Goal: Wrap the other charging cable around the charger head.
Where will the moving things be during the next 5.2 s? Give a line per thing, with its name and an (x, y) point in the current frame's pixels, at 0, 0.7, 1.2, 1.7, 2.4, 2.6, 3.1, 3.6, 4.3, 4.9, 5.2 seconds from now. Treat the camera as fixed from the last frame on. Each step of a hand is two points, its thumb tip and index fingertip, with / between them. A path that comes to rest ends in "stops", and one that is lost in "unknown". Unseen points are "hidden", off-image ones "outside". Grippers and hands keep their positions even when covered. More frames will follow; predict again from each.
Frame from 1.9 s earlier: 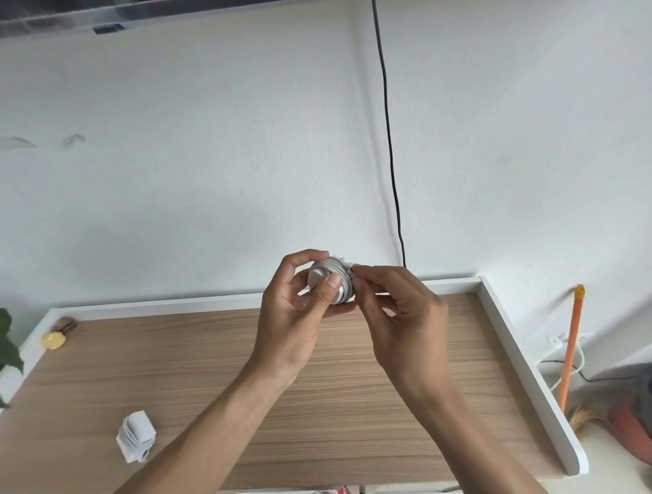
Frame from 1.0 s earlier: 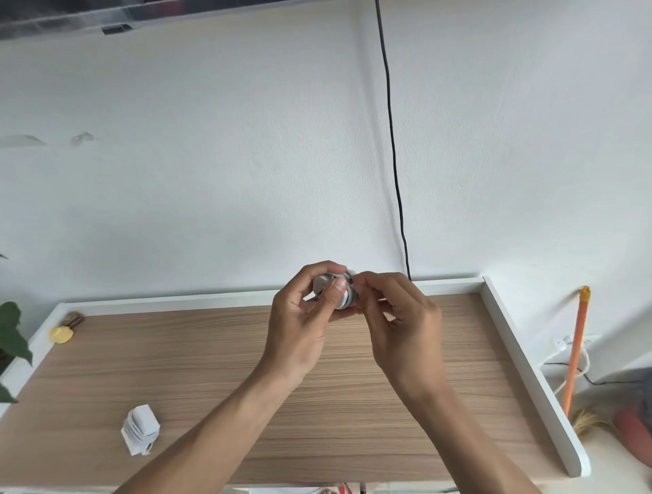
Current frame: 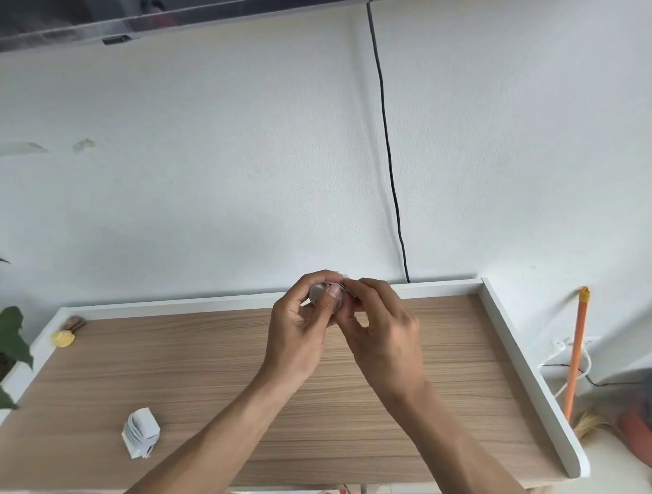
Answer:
small white charger with cable wound in a ball: (328, 294) (326, 297) (322, 292) (319, 301) (321, 298) (318, 300) (315, 295) (307, 292) (303, 303) (305, 296) (266, 322)
left hand: (337, 290)/(344, 282) (333, 289)/(338, 288) (328, 282)/(334, 280) (324, 293)/(336, 289) (324, 289)/(334, 288) (321, 293)/(330, 291) (317, 288)/(326, 278) (315, 280)/(319, 274) (307, 291)/(316, 286) (292, 276)/(311, 272) (244, 309)/(268, 296)
right hand: (345, 291)/(345, 279) (346, 290)/(342, 285) (337, 293)/(338, 283) (338, 297)/(336, 288) (334, 295)/(335, 287) (331, 296)/(334, 288) (331, 288)/(330, 287) (326, 290)/(325, 285) (324, 301)/(316, 300) (314, 303)/(322, 274) (259, 340)/(268, 302)

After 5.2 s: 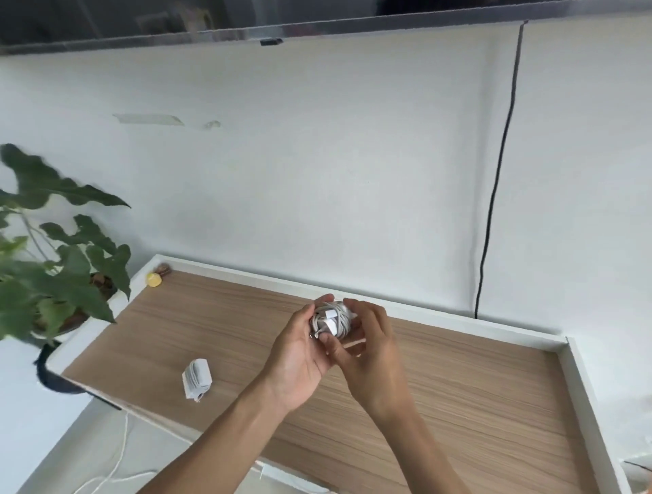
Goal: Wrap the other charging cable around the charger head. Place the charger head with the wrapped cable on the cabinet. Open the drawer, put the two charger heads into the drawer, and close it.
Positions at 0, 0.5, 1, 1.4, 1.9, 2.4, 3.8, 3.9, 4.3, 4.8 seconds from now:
small white charger with cable wound in a ball: (331, 320) (252, 343) (250, 367) (242, 377) stops
white drawer with wooden front: hidden (272, 460) (272, 460) (272, 460) (272, 460) (272, 460) (283, 468) (282, 473) (264, 477) outside
left hand: (318, 303)/(341, 297) (237, 348)/(240, 331) (217, 374)/(220, 367) (209, 388)/(213, 391) (214, 406)/(217, 411) outside (222, 463)/(251, 465) (220, 469)/(248, 467) (177, 463)/(175, 437) outside
right hand: (324, 336)/(340, 303) (248, 364)/(256, 334) (240, 383)/(251, 363) (235, 390)/(246, 370) (250, 409)/(253, 406) outside (266, 490)/(281, 445) outside/(279, 452) outside outside

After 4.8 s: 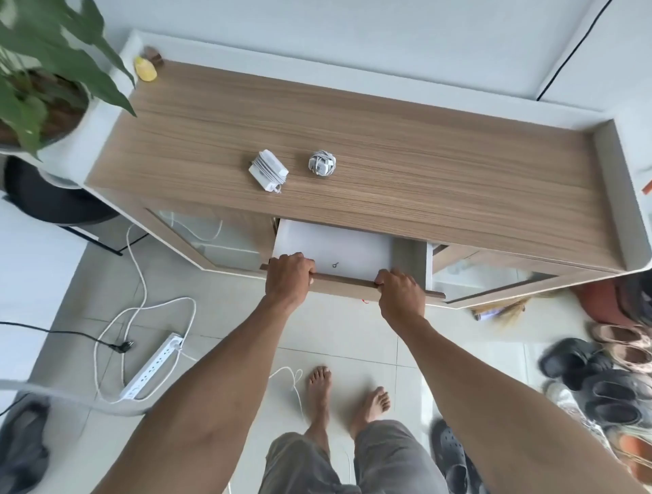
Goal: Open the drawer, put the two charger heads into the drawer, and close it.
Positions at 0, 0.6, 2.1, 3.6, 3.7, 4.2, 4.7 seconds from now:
small white charger with cable wound in a ball: (322, 163) (322, 163) (323, 161) (395, 212) (402, 224) (394, 266) (371, 266)
rectangular white charger with wrapped cable: (268, 170) (268, 170) (270, 169) (348, 209) (358, 222) (353, 261) (332, 261)
white drawer with wooden front: (350, 265) (349, 285) stops
left hand: (307, 272)/(312, 271) (300, 319)/(306, 313) (285, 186)/(248, 151) (346, 231)/(344, 190) (354, 242)/(356, 203) (350, 276)/(350, 246) (327, 273)/(327, 248)
right hand: (391, 290)/(379, 284) (394, 333)/(376, 322) (321, 160)/(336, 146) (385, 224)/(404, 200) (393, 235)/(413, 212) (384, 275)/(402, 257) (360, 269)/(377, 259)

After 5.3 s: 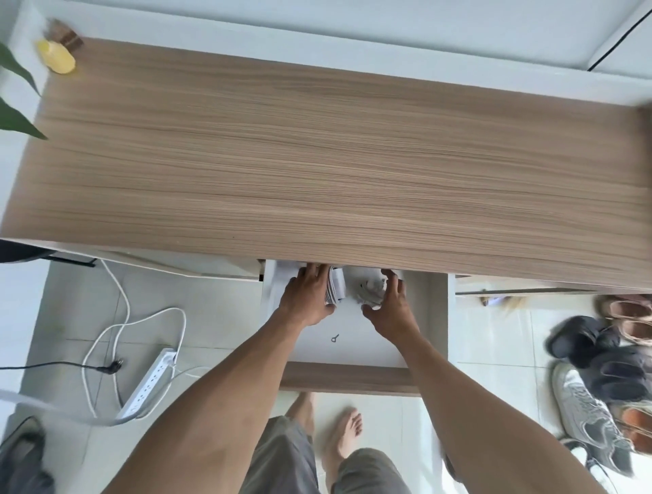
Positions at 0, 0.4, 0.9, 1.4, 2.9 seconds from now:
white drawer with wooden front: (354, 334) (354, 334) (354, 334) (359, 332) (349, 266)
left hand: (334, 308)/(329, 260) (349, 341)/(330, 307) (350, 407)/(351, 408) (305, 397)/(308, 393) (302, 240)/(301, 252)
right hand: (364, 307)/(381, 273) (384, 338)/(391, 315) (407, 395)/(400, 401) (426, 406)/(428, 421) (402, 251)/(401, 259)

